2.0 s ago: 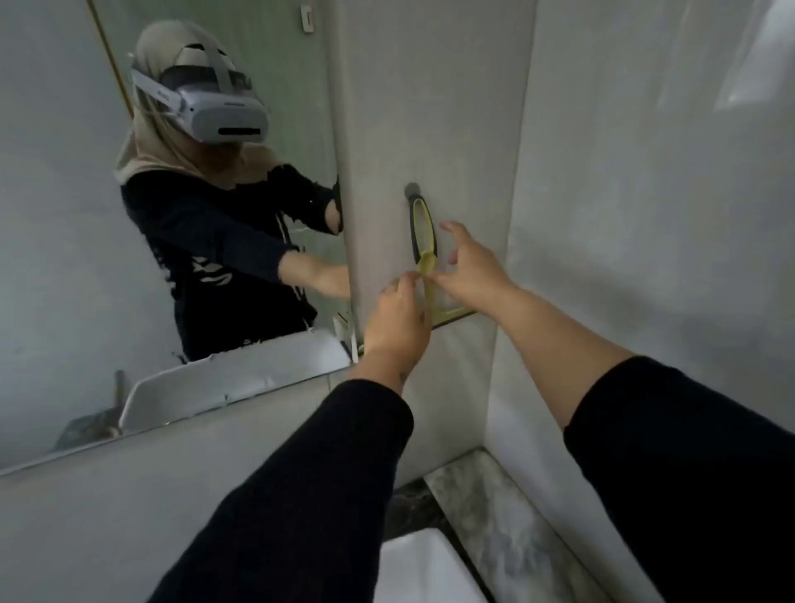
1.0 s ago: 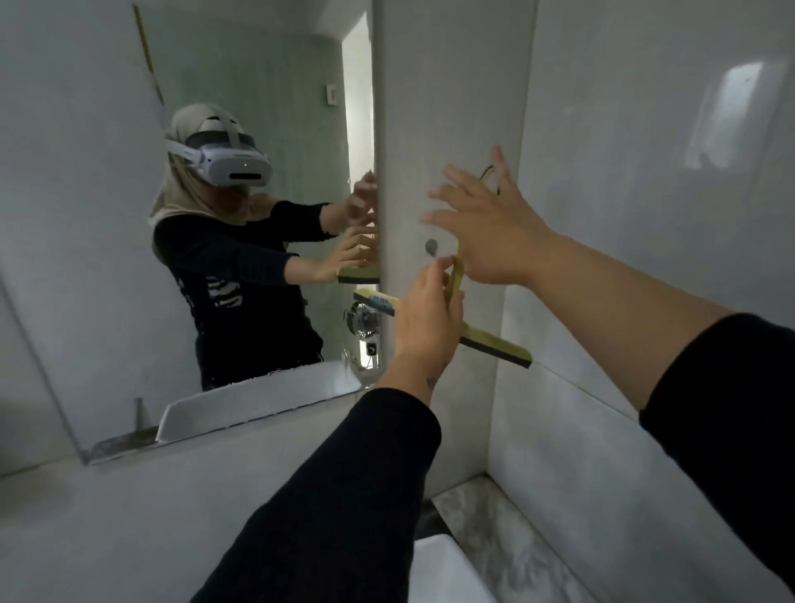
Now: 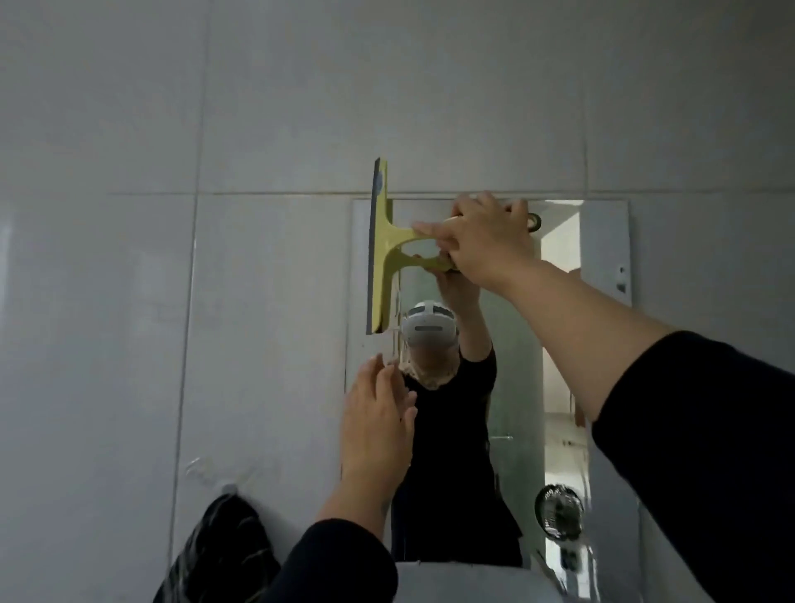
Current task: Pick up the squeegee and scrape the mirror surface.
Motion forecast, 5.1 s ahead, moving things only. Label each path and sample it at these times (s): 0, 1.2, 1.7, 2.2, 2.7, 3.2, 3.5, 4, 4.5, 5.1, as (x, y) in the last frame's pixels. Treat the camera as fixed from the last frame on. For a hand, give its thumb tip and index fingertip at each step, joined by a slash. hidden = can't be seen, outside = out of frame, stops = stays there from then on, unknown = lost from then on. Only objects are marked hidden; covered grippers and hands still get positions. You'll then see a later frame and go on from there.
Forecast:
yellow squeegee: (407, 235) (474, 200) (599, 211) (596, 263) (456, 294) (426, 309) (483, 314) (589, 331) (541, 376) (425, 396)
left hand: (416, 398)/(394, 359) (409, 406)/(377, 344) (415, 409)/(379, 346) (414, 417)/(381, 352) (413, 439)/(354, 390) (408, 448)/(352, 397) (408, 452)/(352, 396) (408, 451)/(354, 397) (415, 453)/(357, 396) (363, 452)/(324, 397)
right hand: (442, 230)/(411, 216) (516, 199)/(481, 181) (642, 237)/(610, 200) (592, 285)/(594, 255) (447, 314)/(462, 281) (448, 333)/(425, 297) (510, 337)/(478, 303) (616, 363)/(589, 324) (525, 404)/(541, 367) (424, 433)/(422, 386)

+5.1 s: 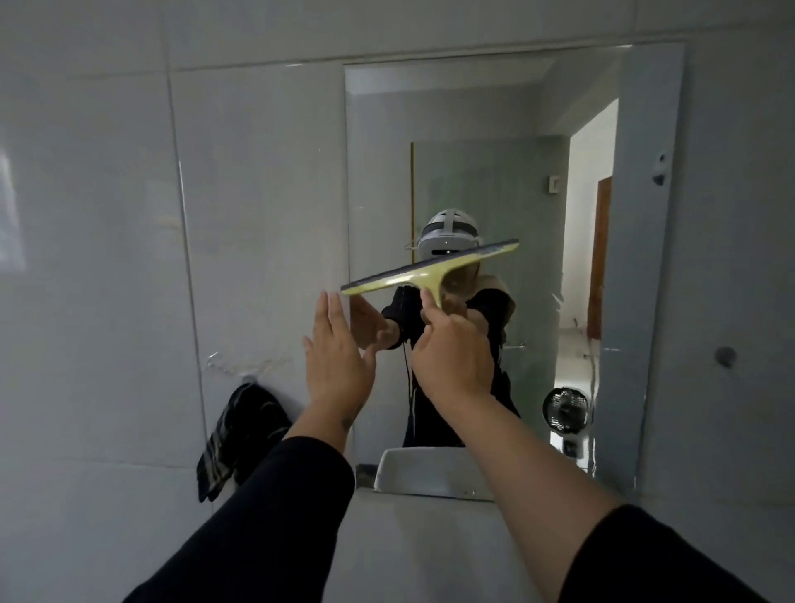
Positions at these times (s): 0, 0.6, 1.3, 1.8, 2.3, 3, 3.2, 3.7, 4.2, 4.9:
yellow squeegee: (431, 285) (481, 302) (577, 338) (552, 378) (434, 378) (443, 360) (495, 357) (573, 400) (516, 442) (410, 453)
left hand: (371, 345)/(329, 292) (412, 364)/(388, 304) (426, 380)/(391, 307) (421, 374)/(392, 307) (358, 347)/(349, 302) (387, 385)/(378, 325) (396, 389)/(399, 325) (387, 393)/(398, 329) stops
right hand: (430, 321)/(428, 276) (524, 331)/(472, 297) (593, 369)/(573, 331) (547, 414)/(544, 372) (459, 407)/(428, 362) (477, 371)/(429, 353) (518, 371)/(485, 351) (577, 438)/(568, 398) (511, 473)/(511, 438) (419, 482)/(409, 435)

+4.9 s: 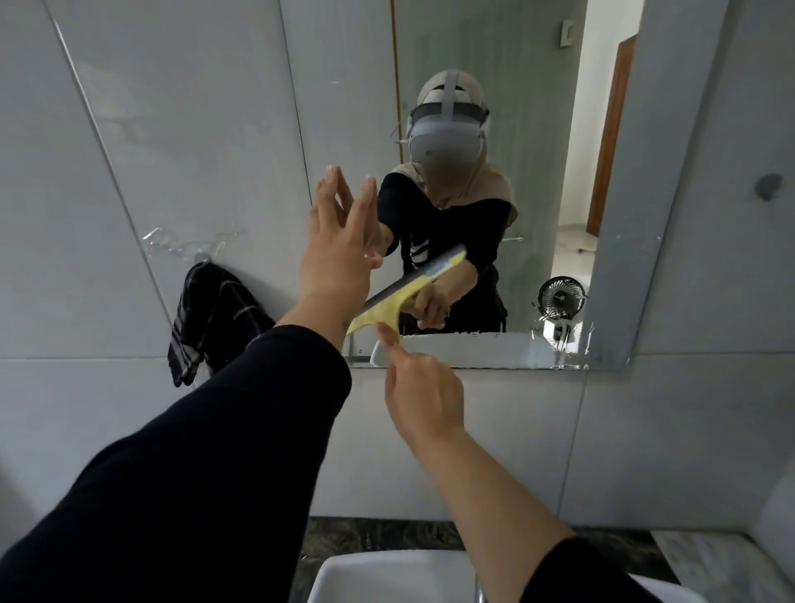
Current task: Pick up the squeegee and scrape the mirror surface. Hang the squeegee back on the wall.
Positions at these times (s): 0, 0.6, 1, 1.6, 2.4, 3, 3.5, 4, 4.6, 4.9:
yellow squeegee: (389, 321) (444, 334) (516, 324) (582, 347) (692, 451) outside outside (780, 305) (770, 309) (770, 309)
left hand: (358, 258)/(368, 174) (359, 261)/(366, 174) (424, 285)/(434, 212) (472, 316)/(495, 253) (587, 392)/(608, 320) (680, 387)/(769, 329) (715, 386)/(781, 297) (719, 381)/(732, 309) (419, 352)/(427, 336) (236, 351)/(247, 333)
right hand: (399, 349)/(386, 302) (481, 360)/(435, 319) (544, 352)/(502, 310) (579, 374)/(556, 338) (687, 454)/(685, 440) outside (787, 205)/outside (738, 242)/(781, 186) (470, 328)/(472, 317) (304, 338)/(305, 335)

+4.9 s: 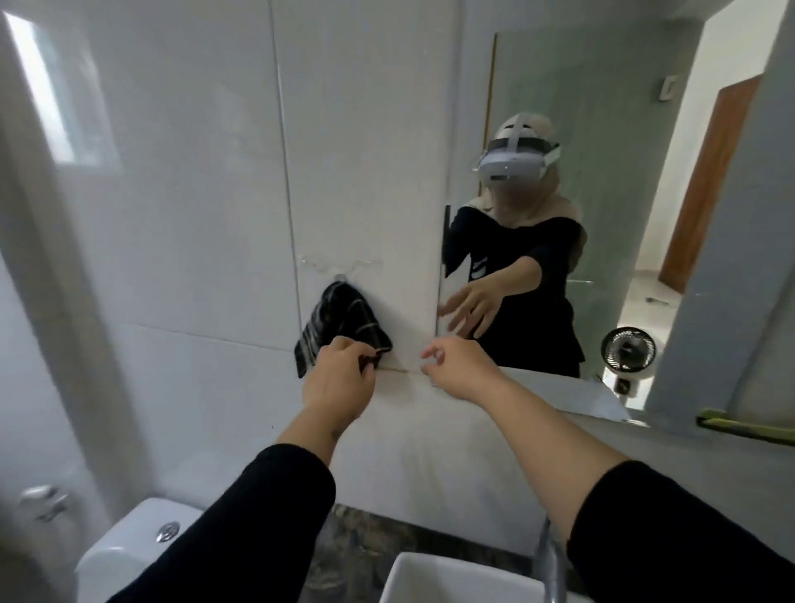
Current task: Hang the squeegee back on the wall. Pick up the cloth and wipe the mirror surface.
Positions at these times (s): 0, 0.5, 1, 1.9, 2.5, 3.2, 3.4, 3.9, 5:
black plaid cloth: (340, 323) (344, 331) (342, 314) outside outside outside outside (764, 31) (547, 120)
left hand: (369, 360)/(374, 347) (333, 315)/(313, 294) (322, 281)/(341, 283) (498, 169)/(465, 99) (472, 233)/(455, 143) (475, 240)/(452, 144) stops
right hand: (424, 360)/(421, 356) (350, 291)/(340, 274) (339, 270)/(331, 248) outside outside outside outside outside (495, 123)/(504, 61)

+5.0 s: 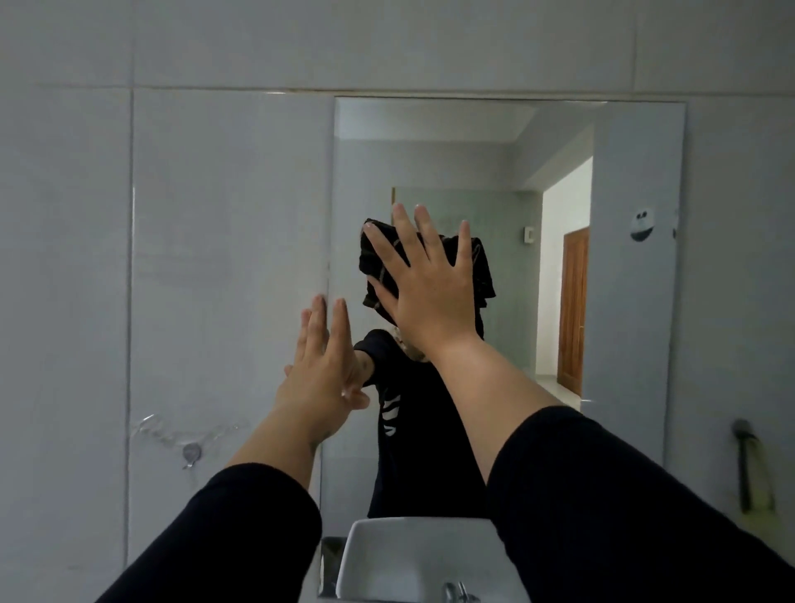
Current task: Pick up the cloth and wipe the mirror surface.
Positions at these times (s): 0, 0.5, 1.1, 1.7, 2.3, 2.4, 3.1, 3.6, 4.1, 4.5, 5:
black plaid cloth: (425, 274) (612, 280) (608, 349) (395, 318) (428, 431) (462, 432) (635, 479) (521, 483) (380, 494) (420, 542) (602, 563)
left hand: (365, 397)/(331, 297) (368, 401)/(332, 296) (368, 400)/(333, 296) (362, 448)/(304, 374) (354, 529)/(311, 452) (352, 531)/(310, 451) (354, 531)/(316, 450) (360, 532)/(318, 450) outside/(295, 531) outside/(307, 531) outside/(309, 531)
right hand: (374, 274)/(377, 221) (572, 256)/(601, 212) (578, 319)/(615, 285) (342, 319)/(351, 263) (378, 440)/(373, 380) (412, 438)/(410, 379) (605, 457)/(642, 419) (467, 467)/(494, 418) (327, 512)/(326, 452) (373, 563)/(362, 504) (545, 555)/(554, 499)

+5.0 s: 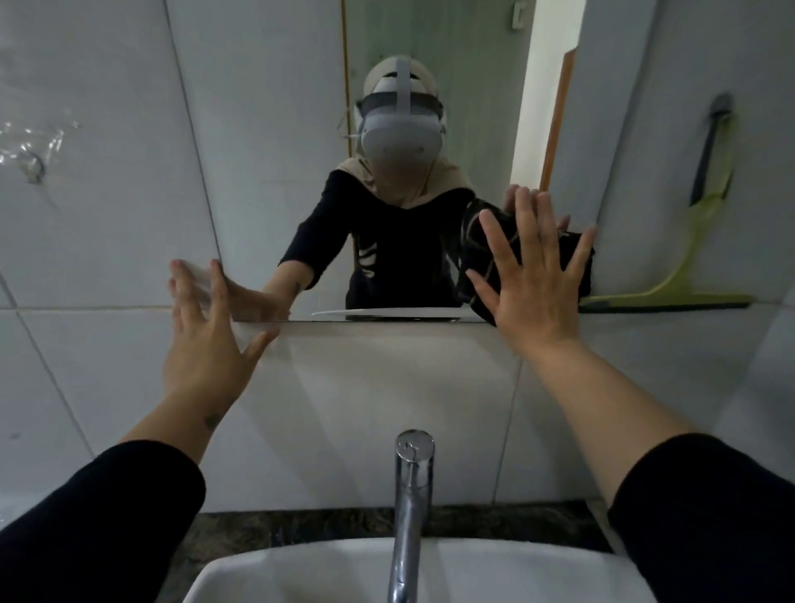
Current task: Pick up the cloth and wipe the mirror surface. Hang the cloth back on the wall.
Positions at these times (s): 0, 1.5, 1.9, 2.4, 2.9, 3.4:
black plaid cloth: (527, 264) (327, 301) (178, 278) (0, 285) (60, 224) (17, 242)
left hand: (275, 326)/(209, 256) (246, 344)/(193, 280) (101, 298)/(102, 271) outside outside outside
right hand: (470, 267)/(485, 206) (297, 303)/(252, 278) (161, 293)/(110, 234) outside (59, 156)/(55, 167) (51, 238)/(38, 179)

